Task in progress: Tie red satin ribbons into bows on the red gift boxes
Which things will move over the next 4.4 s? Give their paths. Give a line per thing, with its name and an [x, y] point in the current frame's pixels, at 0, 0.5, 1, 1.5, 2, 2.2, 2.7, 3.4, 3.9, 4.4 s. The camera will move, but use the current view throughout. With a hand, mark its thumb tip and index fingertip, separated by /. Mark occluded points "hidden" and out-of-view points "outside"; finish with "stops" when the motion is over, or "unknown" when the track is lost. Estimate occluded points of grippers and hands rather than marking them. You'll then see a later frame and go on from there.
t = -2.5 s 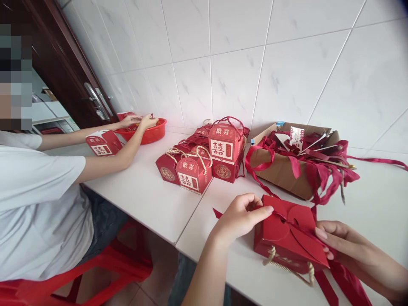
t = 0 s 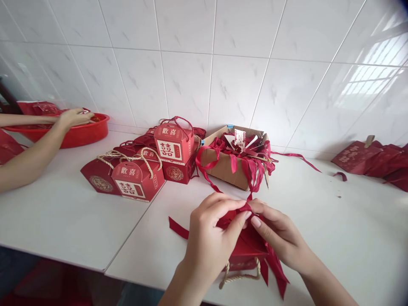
red gift box with gold rope handles: [244, 245] [240, 245] [240, 243] [242, 246] [237, 239] [238, 240] [242, 237] [240, 241] [249, 259] [247, 256]
red satin ribbon: [246, 209] [245, 207] [246, 208] [242, 210] [239, 216] [239, 216] [240, 215] [236, 218] [233, 218] [244, 212]
left hand: [245, 211]/[249, 207] [241, 207]/[244, 203] [234, 206]/[241, 204] [237, 208]/[239, 213] [221, 212]/[209, 223] [226, 219]/[209, 237] [230, 220]/[211, 239] [225, 216]/[205, 231] [239, 211]/[234, 226] [247, 217]/[239, 206]
right hand: [253, 219]/[238, 216] [247, 211]/[247, 216] [251, 211]/[249, 219] [243, 216]/[244, 214] [245, 216]/[242, 222] [245, 214]/[243, 222] [247, 212]/[247, 221] [246, 216]/[247, 230] [240, 229]/[235, 233] [244, 220]/[249, 244]

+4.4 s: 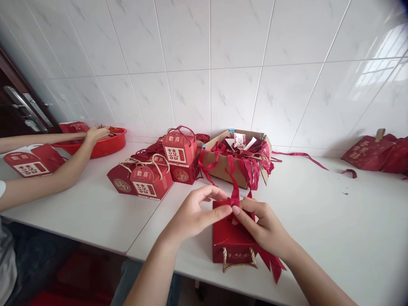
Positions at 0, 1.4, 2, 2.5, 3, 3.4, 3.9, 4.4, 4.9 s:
red gift box with gold rope handles: [234, 235] [231, 234] [232, 235] [228, 235] [223, 231] [217, 230] [215, 232] [216, 230] [216, 227]
red satin ribbon: [233, 201] [232, 207] [233, 211] [228, 209] [225, 207] [223, 207] [222, 206] [220, 207] [216, 212]
left hand: [234, 204]/[230, 198] [229, 211]/[231, 209] [225, 207]/[231, 211] [227, 213]/[223, 214] [220, 211]/[226, 217] [216, 209]/[222, 215] [214, 204]/[219, 208] [212, 206]/[219, 211] [208, 205]/[214, 202]
right hand: [233, 208]/[239, 228] [236, 215]/[232, 209] [234, 212]/[234, 224] [230, 211]/[232, 227] [227, 214]/[222, 220] [226, 223]/[219, 221] [228, 223]/[224, 214] [228, 222]/[226, 209] [229, 208]/[211, 211]

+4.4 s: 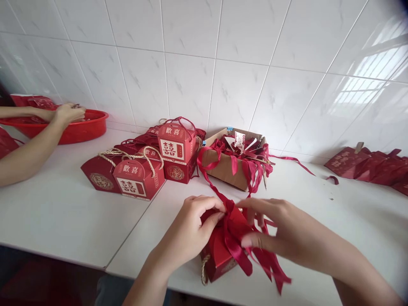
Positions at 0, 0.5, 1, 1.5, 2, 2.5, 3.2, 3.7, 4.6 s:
red gift box with gold rope handles: [225, 242] [225, 239] [224, 239] [224, 241] [226, 249] [225, 247] [229, 242] [231, 240] [237, 242]
red satin ribbon: [228, 214] [225, 220] [224, 222] [228, 226] [231, 232] [231, 227] [232, 227] [234, 222] [239, 227]
left hand: [219, 213]/[227, 218] [214, 212]/[220, 208] [214, 206]/[219, 209] [222, 217]/[217, 217] [227, 226]/[223, 227] [228, 223]/[219, 225] [231, 210]/[218, 219] [233, 211]/[217, 219] [238, 224]/[222, 229]
right hand: [241, 234]/[236, 218] [241, 216]/[220, 219] [247, 225]/[222, 235] [246, 227]/[220, 237] [244, 233]/[221, 247] [242, 235]/[221, 248] [254, 227]/[229, 245] [244, 214]/[246, 211] [246, 213]/[252, 214]

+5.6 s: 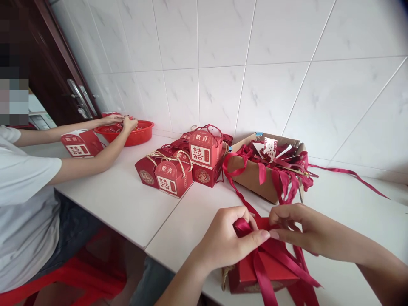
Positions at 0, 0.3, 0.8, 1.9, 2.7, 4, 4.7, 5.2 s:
red gift box with gold rope handles: [261, 263] [263, 266] [259, 258] [263, 251] [264, 251] [262, 243] [260, 246] [260, 247]
red satin ribbon: [265, 241] [266, 244] [263, 240] [265, 233] [265, 221] [265, 220] [264, 220] [263, 223]
left hand: [269, 234]/[257, 237] [269, 240]/[259, 243] [266, 241]/[246, 237] [260, 230]/[244, 231] [259, 216]/[252, 221] stops
right hand: [270, 235]/[278, 240] [270, 230]/[278, 235] [267, 226]/[279, 234] [269, 219]/[284, 225] [272, 215]/[281, 221] [273, 218]/[289, 224] [276, 212]/[275, 214] [279, 218]/[272, 212]

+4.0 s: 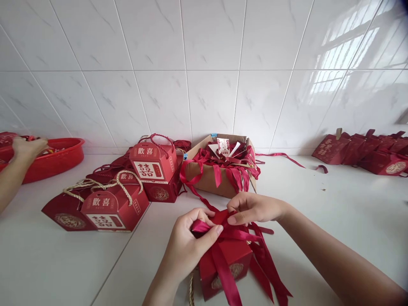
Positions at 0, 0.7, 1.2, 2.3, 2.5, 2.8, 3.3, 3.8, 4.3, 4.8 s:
red gift box with gold rope handles: [224, 258] hidden hidden hidden hidden hidden hidden hidden [226, 300] [229, 302]
red satin ribbon: [224, 229] [213, 252] [208, 265] [218, 264] [219, 261] [227, 261] [227, 270] [224, 260] [228, 255] [230, 257]
left hand: [219, 224]/[210, 233] [220, 225]/[212, 234] [220, 228]/[213, 235] [228, 235]/[214, 244] [229, 236]/[213, 246] [230, 234]/[217, 245] [228, 235]/[210, 255] [226, 231]/[215, 244] [229, 235]/[226, 237] [230, 235]/[227, 237]
right hand: [230, 226]/[245, 224] [231, 218]/[233, 218] [234, 223]/[229, 218] [247, 222]/[245, 216] [247, 221]/[243, 218] [243, 217]/[239, 210] [241, 216]/[238, 215] [243, 219]/[237, 216] [242, 217]/[238, 213] [240, 216]/[238, 215]

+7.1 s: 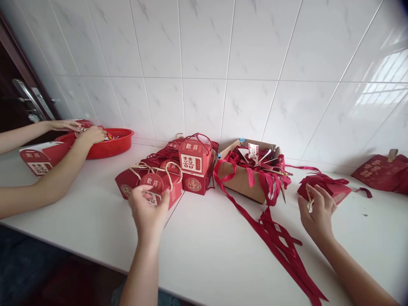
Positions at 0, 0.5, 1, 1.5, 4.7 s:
red gift box with gold rope handles: [323, 193] [318, 189] [342, 185] [342, 185] hidden
red satin ribbon: [324, 180] [321, 179] [341, 176] [341, 176] hidden
red gift box with gold rope handles: [159, 191] [160, 189] [164, 193] [198, 190] [229, 217]
red gift box with red cord handles: [195, 157] [195, 157] [195, 157] [195, 157] [166, 190]
left hand: [170, 190]/[152, 186] [169, 192]/[142, 179] [167, 193]/[141, 178] [198, 204]/[175, 171] [171, 192]/[139, 173]
right hand: [299, 198]/[306, 186] [299, 198]/[303, 188] [293, 199]/[297, 186] [289, 203]/[288, 189] unknown

